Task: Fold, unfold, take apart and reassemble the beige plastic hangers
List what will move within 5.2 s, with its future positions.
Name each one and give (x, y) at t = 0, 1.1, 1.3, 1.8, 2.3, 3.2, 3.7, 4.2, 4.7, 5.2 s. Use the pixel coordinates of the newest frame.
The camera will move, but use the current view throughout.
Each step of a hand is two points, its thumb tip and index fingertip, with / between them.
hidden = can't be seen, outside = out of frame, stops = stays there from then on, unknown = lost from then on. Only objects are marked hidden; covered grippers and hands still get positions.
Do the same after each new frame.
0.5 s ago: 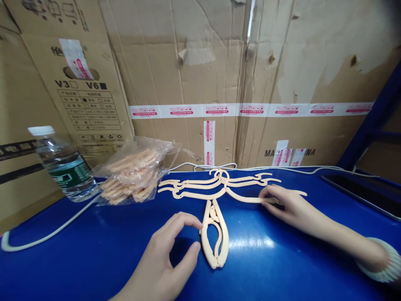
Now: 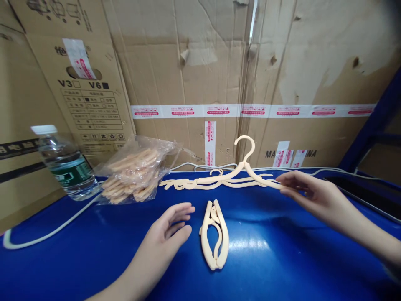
beige plastic folding hanger: (243, 166) (219, 197) (221, 200) (226, 211) (222, 199) (230, 257) (228, 254) (232, 241) (234, 254) (244, 236)
left hand: (192, 221)/(189, 205) (190, 210)/(188, 204) (191, 211)/(188, 204) (191, 213)/(188, 205) (190, 210)/(185, 204) (208, 231)/(202, 205) (209, 239)/(207, 240) (215, 257)/(224, 227) (212, 277)/(224, 230) (209, 286)/(231, 257)
right hand: (279, 189)/(278, 185) (284, 212)/(258, 206) (286, 212)/(261, 207) (281, 204)/(265, 203) (267, 206)/(260, 190) (253, 236)/(254, 236) (262, 265)/(235, 239) (264, 266)/(237, 230) (271, 275)/(240, 239) (257, 272)/(237, 225)

